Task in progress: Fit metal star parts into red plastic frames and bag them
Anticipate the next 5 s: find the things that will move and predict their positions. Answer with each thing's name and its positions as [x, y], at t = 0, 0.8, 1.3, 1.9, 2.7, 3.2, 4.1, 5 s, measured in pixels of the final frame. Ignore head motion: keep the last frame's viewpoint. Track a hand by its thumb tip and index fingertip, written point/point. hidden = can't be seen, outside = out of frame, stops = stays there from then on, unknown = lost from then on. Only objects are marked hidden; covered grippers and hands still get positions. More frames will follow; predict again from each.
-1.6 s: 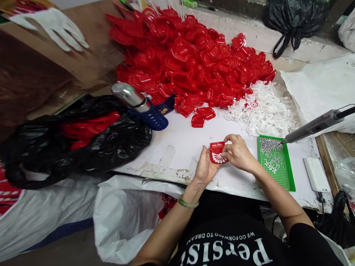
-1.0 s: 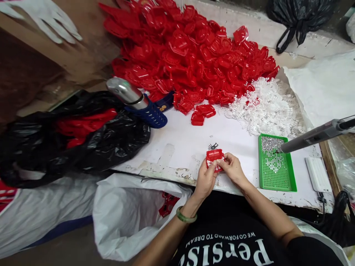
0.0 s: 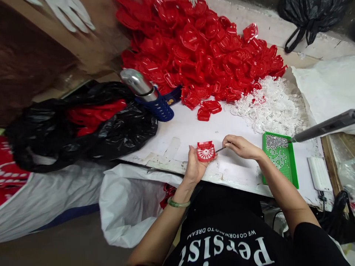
red plastic frame: [206, 151] [234, 158] [248, 169] [249, 169] [255, 171] [257, 171] [257, 171] [254, 170]
white plastic fan insert: [206, 154] [235, 162] [248, 172] [249, 172] [255, 174] hidden hidden hidden
metal star part: [220, 150] [236, 159] [252, 170] [253, 171] [258, 171] [260, 172] [260, 172] [256, 171]
gray electric screwdriver: [325, 128] [325, 128] [344, 159] [325, 160] outside outside outside outside
left hand: [192, 143]/[209, 145] [237, 159]/[234, 154] [253, 170]/[249, 166] [254, 170]/[250, 168] [260, 171]/[256, 168] [263, 173]/[258, 169] [263, 173]/[259, 168] [257, 173]/[254, 168]
right hand: [224, 144]/[222, 149] [239, 153]/[237, 145] [296, 152]/[297, 140] [288, 153]/[284, 143] [305, 161]/[306, 151] [288, 172]/[288, 158] [285, 173]/[283, 158] [284, 175]/[284, 161]

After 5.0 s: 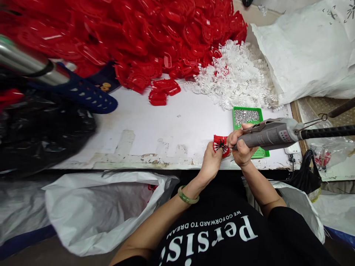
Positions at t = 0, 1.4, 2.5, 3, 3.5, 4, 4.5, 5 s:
red plastic frame: [221, 146] [221, 147] [223, 152] [222, 153] [218, 154] stops
metal star part: [221, 146] [221, 147] [224, 150] [223, 152] [218, 153] stops
gray electric screwdriver: [268, 134] [269, 136] [273, 142] [278, 142] [280, 135] [275, 133] [271, 134] [268, 136]
left hand: [225, 147]/[222, 143] [226, 149]/[224, 144] [229, 152]/[227, 148] [227, 153]/[221, 143] [224, 150]/[220, 146] [219, 148]/[218, 148] stops
right hand: [239, 141]/[240, 126] [238, 143]/[241, 127] [242, 148]/[245, 132] [246, 147]/[248, 131] [245, 141]/[243, 129] [238, 141]/[237, 130] [234, 142]/[235, 125] [231, 145]/[230, 126]

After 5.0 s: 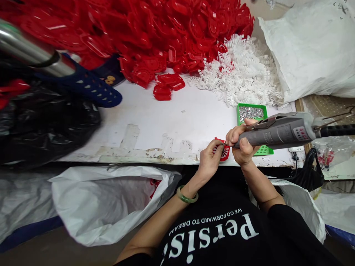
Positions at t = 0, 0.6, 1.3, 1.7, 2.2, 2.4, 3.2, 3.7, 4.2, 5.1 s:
red plastic frame: [222, 150] [222, 148] [221, 147] [222, 147] [219, 148] [195, 149] hidden hidden hidden hidden
metal star part: [222, 149] [222, 148] [221, 146] [222, 146] [219, 148] [196, 149] hidden hidden hidden hidden
gray electric screwdriver: [277, 132] [284, 130] [274, 134] [272, 135] hidden hidden [282, 123] [281, 87] stops
left hand: [224, 145]/[224, 146] [225, 148]/[223, 142] [223, 150]/[222, 142] [223, 150]/[223, 141] [222, 148]/[217, 135] [194, 145]/[187, 134] [184, 170]/[187, 163] [212, 177]/[209, 169] [213, 176]/[210, 168] [182, 186]/[188, 183]
right hand: [241, 139]/[240, 121] [249, 137]/[249, 122] [243, 139]/[244, 119] [240, 142]/[239, 128] [250, 138]/[246, 122] [263, 127]/[264, 112] [262, 120]/[281, 107] [208, 152]/[207, 145] [211, 154]/[207, 153] [208, 146]/[197, 146]

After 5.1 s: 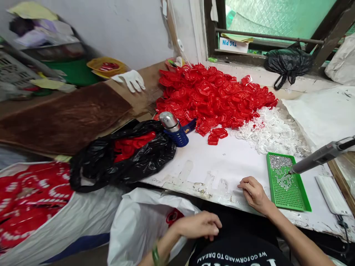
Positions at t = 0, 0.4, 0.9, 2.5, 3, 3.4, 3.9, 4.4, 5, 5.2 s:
red plastic frame: [213, 140] [213, 140] [210, 137] [212, 163] [205, 160] [205, 160] [205, 160] [218, 166] [212, 165] [215, 162]
white plastic fan insert: hidden hidden hidden hidden hidden hidden hidden hidden [243, 149] [242, 166]
left hand: [220, 229]/[222, 228] [210, 160]/[209, 154] [211, 144]/[210, 133] [209, 159]/[213, 157] [205, 155]/[203, 157] unknown
right hand: [245, 190]/[237, 188] [240, 190]/[234, 192] [236, 162]/[230, 162] [266, 123]/[276, 119] [252, 100]/[259, 97] [229, 96]/[237, 91] [225, 108]/[229, 96] [237, 142]/[236, 139] [245, 147]/[244, 144] [244, 161]/[245, 162]

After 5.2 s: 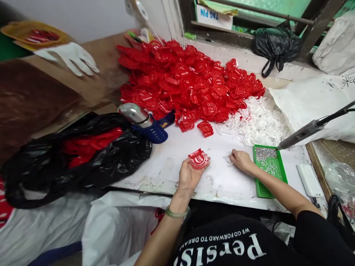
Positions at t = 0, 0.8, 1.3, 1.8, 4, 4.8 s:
red plastic frame: [199, 159] [215, 156] [216, 156] [211, 164] [208, 178] [203, 177]
white plastic fan insert: [229, 160] [217, 159] [217, 160] [211, 169] [209, 179] [205, 178]
left hand: [192, 156]/[200, 152] [205, 149]/[217, 147] [218, 156]/[219, 152] [210, 165]/[211, 164] [209, 186]/[206, 176] unknown
right hand: [231, 154]/[232, 155] [218, 156]/[219, 157] [217, 155]/[220, 149] [210, 163]/[212, 165] [274, 246]/[289, 241] unknown

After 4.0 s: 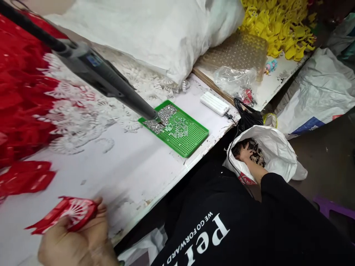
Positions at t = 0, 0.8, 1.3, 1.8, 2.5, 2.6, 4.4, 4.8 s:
red plastic frame: [67, 215] [71, 216] [73, 217] [46, 221] outside outside [136, 162] [147, 162]
white plastic fan insert: [76, 211] [80, 213] [82, 213] [57, 217] [9, 236] [4, 241] [139, 166] [150, 164]
bunch of metal star parts: hidden hidden [259, 143] [94, 150] [84, 168] stops
metal star part: hidden hidden hidden hidden hidden hidden [137, 163] [147, 162]

